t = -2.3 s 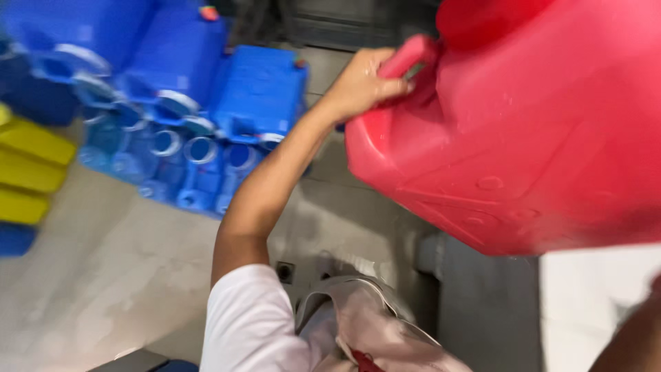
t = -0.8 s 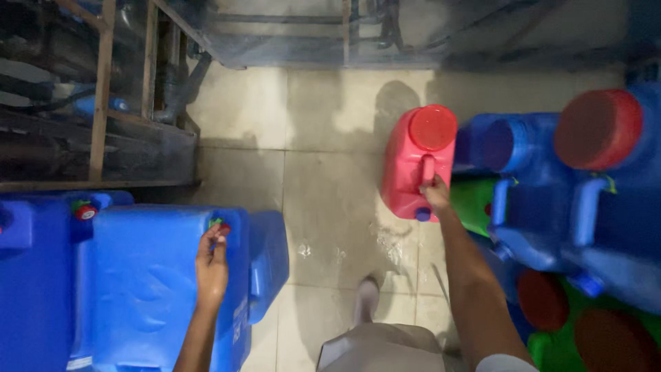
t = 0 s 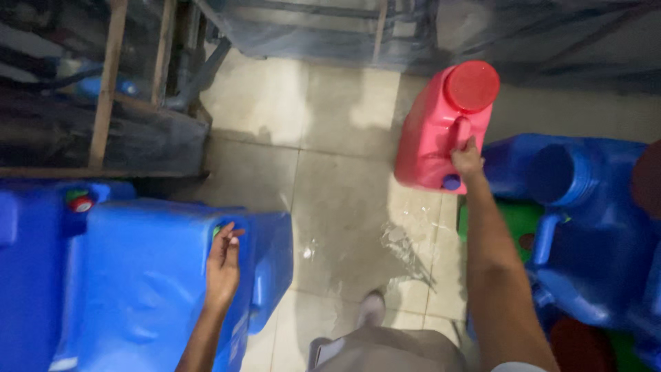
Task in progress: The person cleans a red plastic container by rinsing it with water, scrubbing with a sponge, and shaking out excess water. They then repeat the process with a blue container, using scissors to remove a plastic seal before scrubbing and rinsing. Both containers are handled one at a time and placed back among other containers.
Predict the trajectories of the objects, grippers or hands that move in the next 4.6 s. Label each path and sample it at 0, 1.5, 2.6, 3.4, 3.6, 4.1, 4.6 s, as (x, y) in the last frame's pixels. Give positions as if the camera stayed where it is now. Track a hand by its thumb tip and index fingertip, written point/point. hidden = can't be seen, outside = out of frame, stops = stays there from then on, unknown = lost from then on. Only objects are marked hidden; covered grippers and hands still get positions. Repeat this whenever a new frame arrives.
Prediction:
red plastic jerrycan: (446, 129) (454, 110) stops
blue plastic jerrycan: (165, 287) outside hidden outside outside outside outside
left hand: (234, 236)/(234, 222) outside unknown
right hand: (450, 146)/(477, 128) outside outside outside unknown

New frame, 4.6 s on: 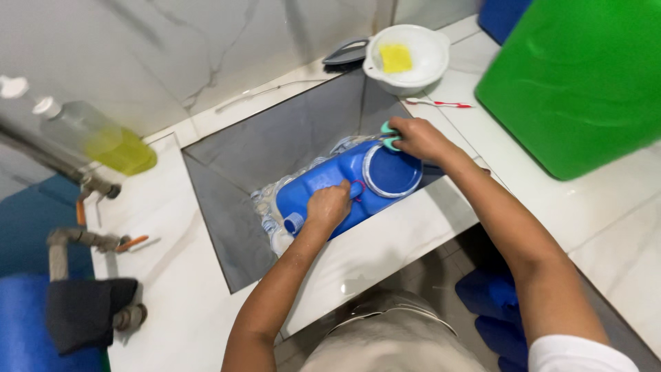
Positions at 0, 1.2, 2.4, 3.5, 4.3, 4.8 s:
blue plastic jerrycan: (346, 189) (304, 167) (307, 165) (311, 163) (306, 166) (295, 172)
round blue screw lid: (393, 169) (262, 120) (254, 125) (266, 121) (256, 131) (239, 168)
teal-handled scissors: (390, 136) (376, 105) (376, 166) (356, 148) (359, 149) (343, 174)
large clear plastic seal: (368, 172) (371, 143) hidden hidden hidden hidden
small clear plastic seal: (294, 222) (321, 203) (344, 164) (353, 176) (347, 172) (336, 150)
left hand: (348, 196)/(343, 192) (300, 153)/(300, 153) (306, 129)/(309, 133) (315, 135)/(317, 137) (306, 136)/(308, 139) (280, 139)/(285, 141)
right hand: (395, 145)/(391, 130) (367, 111)/(373, 116) (378, 155)/(372, 185) (357, 163)/(356, 155) (359, 160)/(362, 151) (351, 184)/(349, 175)

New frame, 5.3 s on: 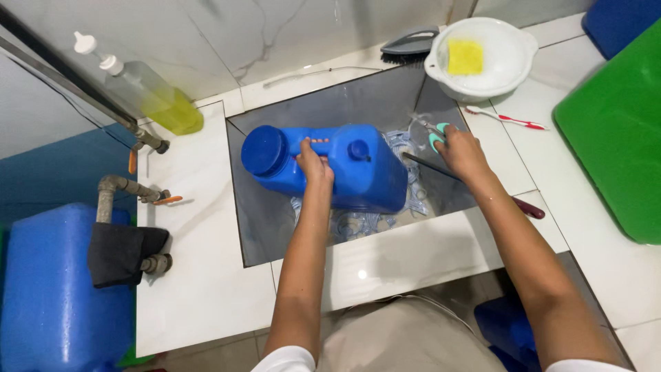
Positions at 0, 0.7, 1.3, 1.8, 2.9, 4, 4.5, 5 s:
blue plastic jerrycan: (328, 165) (347, 166) (361, 156) (365, 167) (321, 174) (316, 190) (334, 173) (334, 178)
round blue screw lid: (263, 150) (338, 113) (383, 104) (404, 115) (268, 136) (252, 160) (311, 138) (314, 199)
teal-handled scissors: (435, 132) hidden hidden (530, 157) stops
yellow sponge: (465, 56) (465, 56) (438, 35) hidden (309, 208) (324, 124) (333, 109) (375, 155)
left hand: (304, 130)/(311, 134) (327, 164)/(318, 153) (367, 144)/(349, 142) (373, 159)/(355, 158) (279, 164)/(269, 172) (262, 186)/(258, 201) (288, 169)/(289, 177) (296, 149)/(273, 135)
right hand: (433, 141)/(443, 136) (505, 128)/(516, 126) (434, 50)/(429, 38) (363, 96)/(370, 95) (320, 220)/(309, 210) (323, 130)/(325, 129) (348, 115)/(350, 107) (361, 155)/(358, 157)

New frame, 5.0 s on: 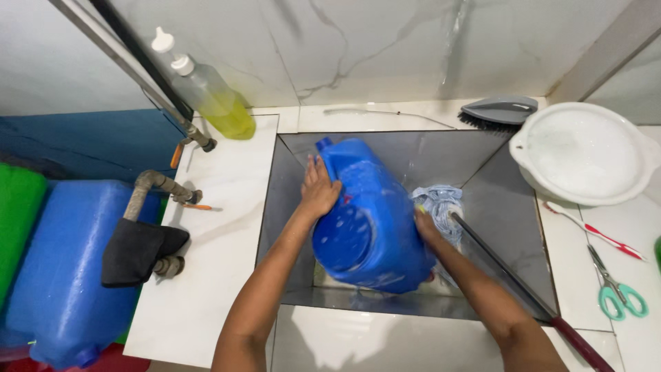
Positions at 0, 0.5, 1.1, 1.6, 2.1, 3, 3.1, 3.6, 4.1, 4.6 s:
blue plastic jerrycan: (370, 222) (363, 227) (364, 226) (357, 228) (360, 221) (393, 214) (393, 216) (389, 216) (399, 213) (396, 223)
round blue screw lid: (342, 238) (310, 258) (295, 243) (301, 262) (313, 254) (443, 176) (442, 174) (420, 170) (447, 165) (443, 180)
yellow sponge: (420, 211) (370, 156) (390, 161) (357, 178) (357, 192) (417, 196) (448, 190) (567, 129) (558, 149) (558, 149)
left hand: (339, 181)/(320, 160) (343, 199)/(334, 183) (362, 214)/(354, 195) (316, 187)/(308, 191) (331, 179)/(320, 176) (399, 181)/(381, 184) (407, 186)/(390, 190) (377, 188)/(365, 196) (335, 165)/(332, 163) (189, 139)/(180, 147)
right hand: (404, 203)/(401, 202) (364, 149)/(366, 145) (403, 161)/(395, 157) (365, 192)/(371, 175) (364, 214)/(360, 195) (444, 194)/(436, 180) (452, 186)/(445, 175) (559, 133)/(558, 121) (404, 157)/(417, 139) (406, 164)/(419, 151)

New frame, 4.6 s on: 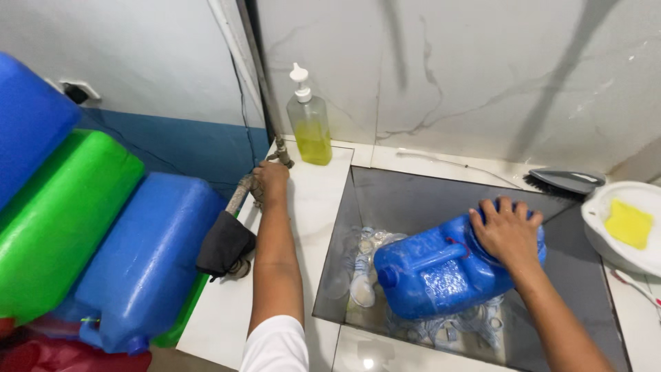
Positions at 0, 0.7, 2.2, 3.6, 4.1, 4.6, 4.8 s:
blue plastic jerrycan: (454, 269) (434, 266) (456, 245) (471, 266) (494, 270) (462, 266) (446, 273)
round blue screw lid: (508, 236) (469, 214) (499, 205) (527, 250) (558, 267) (522, 258) (528, 212)
left hand: (270, 158)/(259, 164) (430, 246)/(413, 235) (442, 209)/(442, 194) (469, 247)/(467, 238) (506, 243)/(502, 242) (455, 246)/(458, 239) (431, 264)/(433, 255)
right hand: (473, 215)/(485, 206) (440, 173)/(442, 180) (432, 163)/(428, 170) (500, 262)/(498, 237) (522, 245)/(526, 243) (530, 270)/(513, 222) (542, 208)/(516, 191)

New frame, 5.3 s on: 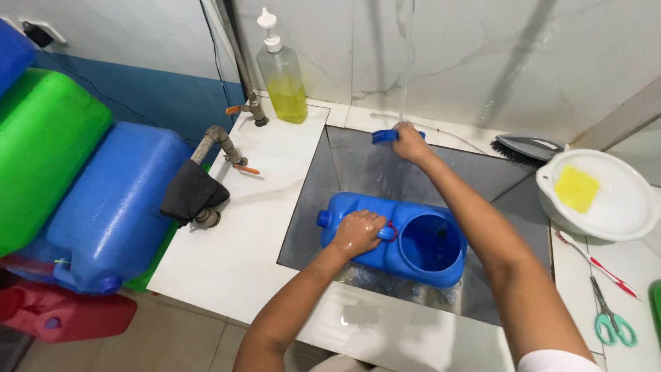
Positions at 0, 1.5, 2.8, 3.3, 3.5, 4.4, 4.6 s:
blue plastic jerrycan: (395, 240) (394, 228) (404, 229) (399, 223) (393, 219) (403, 210) (406, 214)
round blue screw lid: (393, 135) (405, 107) (378, 155) (275, 207) stops
left hand: (379, 235)/(381, 224) (381, 218)/(375, 208) (390, 224)/(384, 213) (385, 215)/(377, 203) (385, 196)/(372, 188) (401, 184)/(386, 175) (401, 198)/(392, 188)
right hand: (390, 137)/(389, 131) (399, 146)/(387, 137) (379, 138)/(378, 142) (302, 189)/(296, 185) (393, 120)/(387, 121) (397, 121)/(397, 127) (475, 134)/(475, 136)

